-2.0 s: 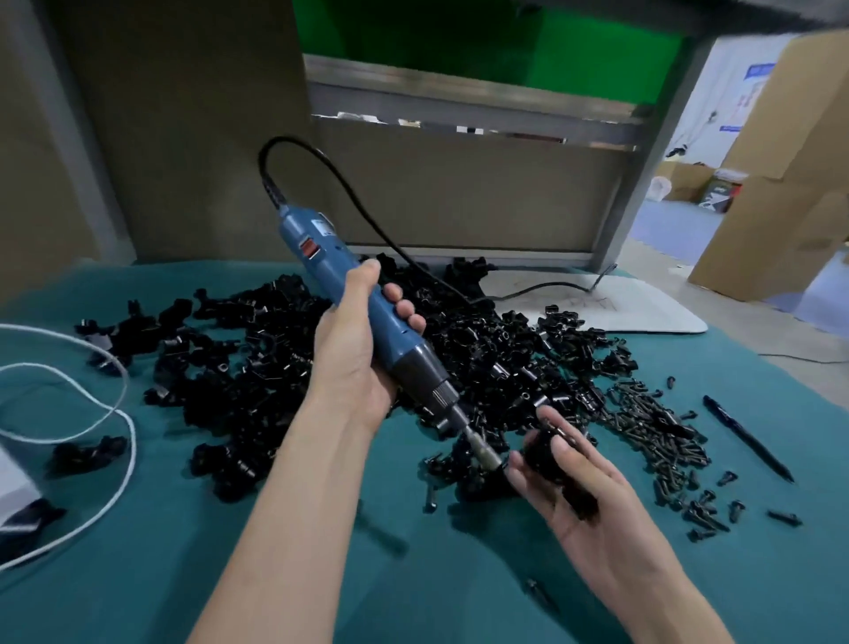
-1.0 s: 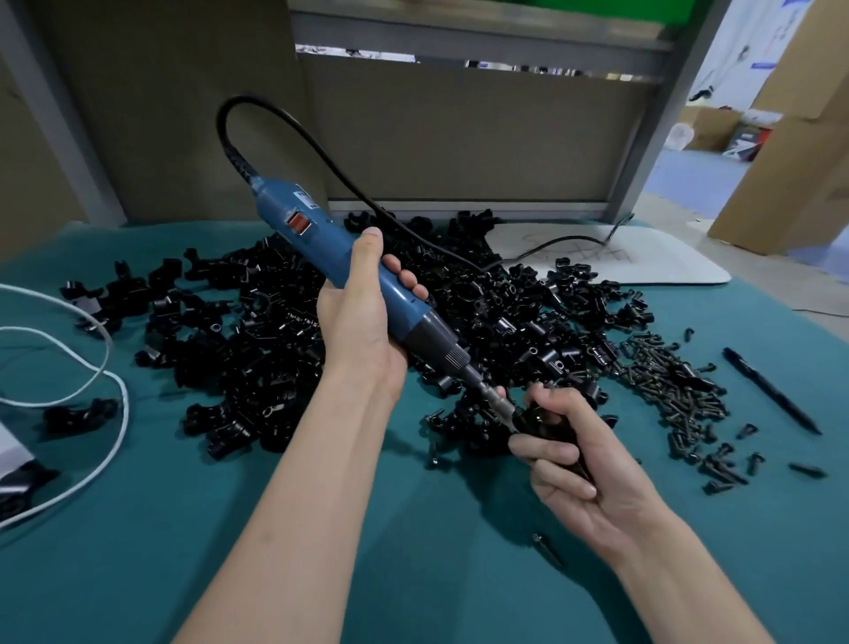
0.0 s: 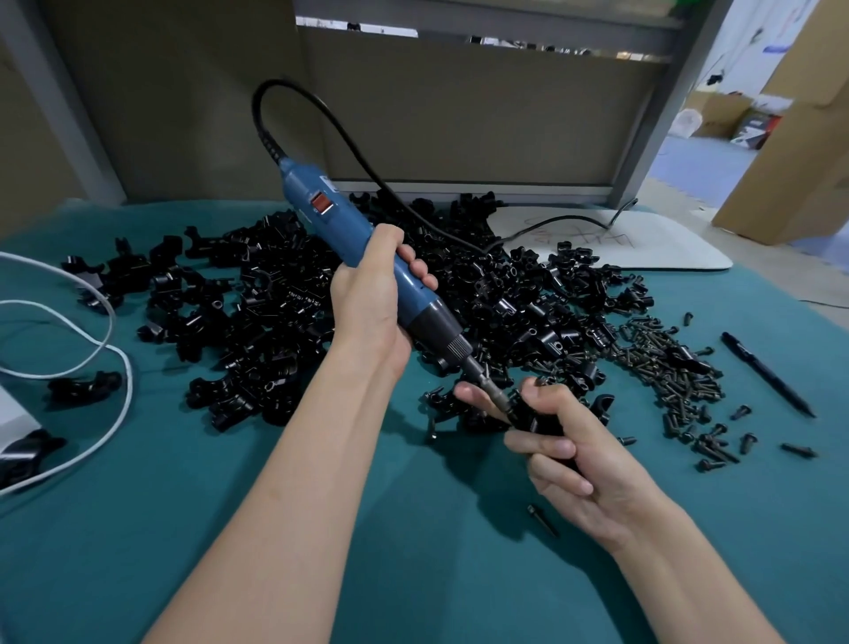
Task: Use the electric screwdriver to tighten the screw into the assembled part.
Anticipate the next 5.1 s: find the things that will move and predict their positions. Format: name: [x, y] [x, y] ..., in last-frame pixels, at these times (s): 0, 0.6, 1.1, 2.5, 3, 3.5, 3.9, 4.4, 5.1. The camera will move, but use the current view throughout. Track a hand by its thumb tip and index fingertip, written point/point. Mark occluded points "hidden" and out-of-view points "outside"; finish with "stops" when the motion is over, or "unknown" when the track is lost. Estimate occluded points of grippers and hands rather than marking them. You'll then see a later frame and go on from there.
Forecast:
blue electric screwdriver: [385, 270] [383, 273] [384, 275] [385, 287] [363, 312] [363, 286] [372, 284] [370, 283] [378, 290]
black assembled clamp part: [541, 421] [537, 420] [537, 421] [531, 421] [499, 427] [577, 387] [577, 385] [534, 402] [520, 417]
left hand: [412, 236]/[404, 252] [412, 241]/[401, 256] [413, 243]/[400, 256] [411, 257]/[399, 268] [379, 280]/[370, 287] [370, 240]/[360, 251] [383, 236]/[373, 251] [381, 237]/[373, 252] [390, 249]/[380, 261]
right hand: [520, 398]/[536, 403] [515, 409]/[532, 401] [511, 410]/[530, 405] [505, 415]/[532, 400] [465, 431]/[477, 428] [582, 349]/[562, 373] [581, 347]/[567, 364] [484, 394]/[503, 402] [480, 415]/[471, 418]

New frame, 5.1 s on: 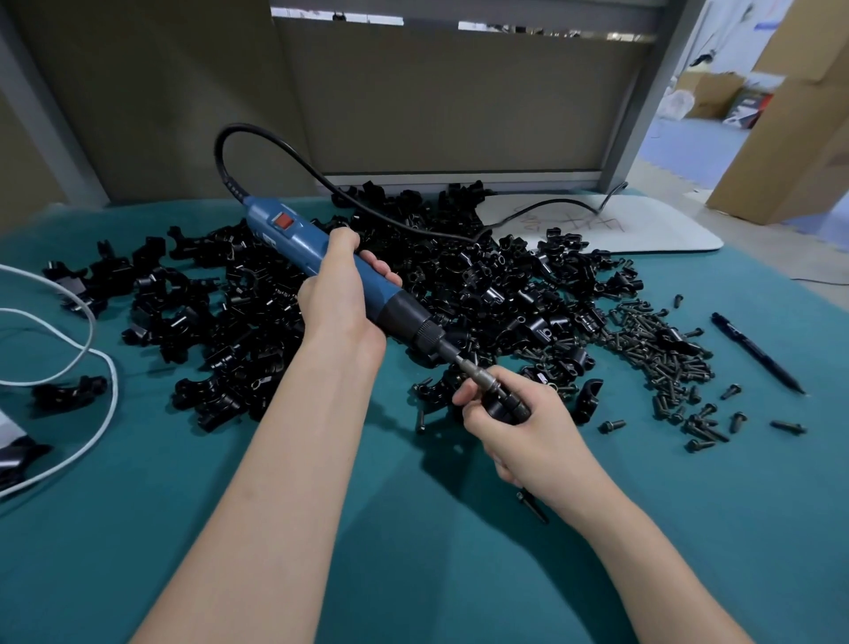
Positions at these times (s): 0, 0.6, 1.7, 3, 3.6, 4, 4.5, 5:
left hand: [371, 241]/[362, 254] [376, 246]/[364, 256] [377, 253]/[368, 261] [386, 249]/[372, 258] [386, 251]/[372, 261] [384, 251]/[372, 262] [383, 251]/[373, 263] [378, 256]/[369, 266]
right hand: [468, 404]/[458, 408] [467, 416]/[459, 417] stops

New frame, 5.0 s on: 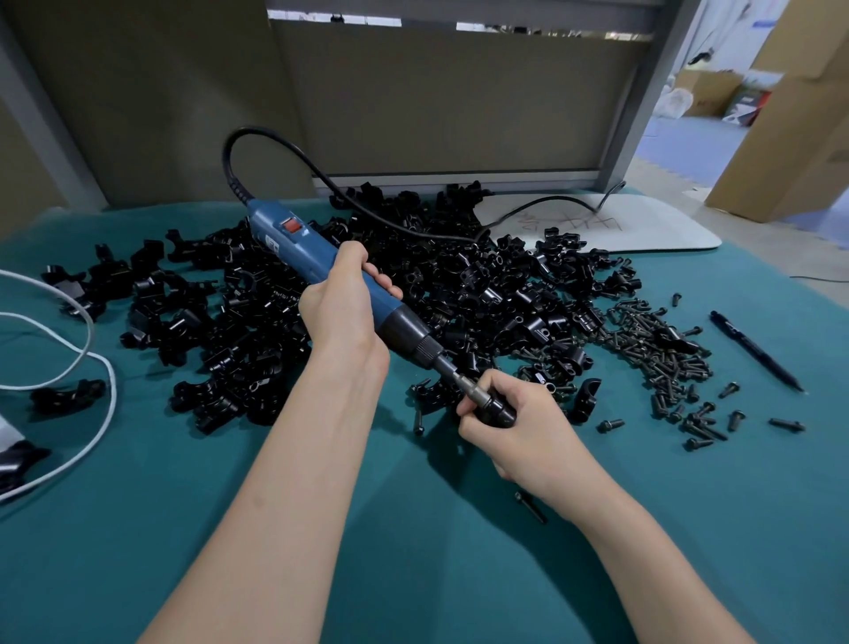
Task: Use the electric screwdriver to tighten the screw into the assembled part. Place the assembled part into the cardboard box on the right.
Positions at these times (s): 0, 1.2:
blue electric screwdriver: [361, 289] [331, 348]
black assembled clamp part: [496, 410] [599, 428]
left hand: [375, 257]/[366, 267] [610, 383]/[603, 364]
right hand: [459, 420]/[465, 419] [646, 367]/[554, 380]

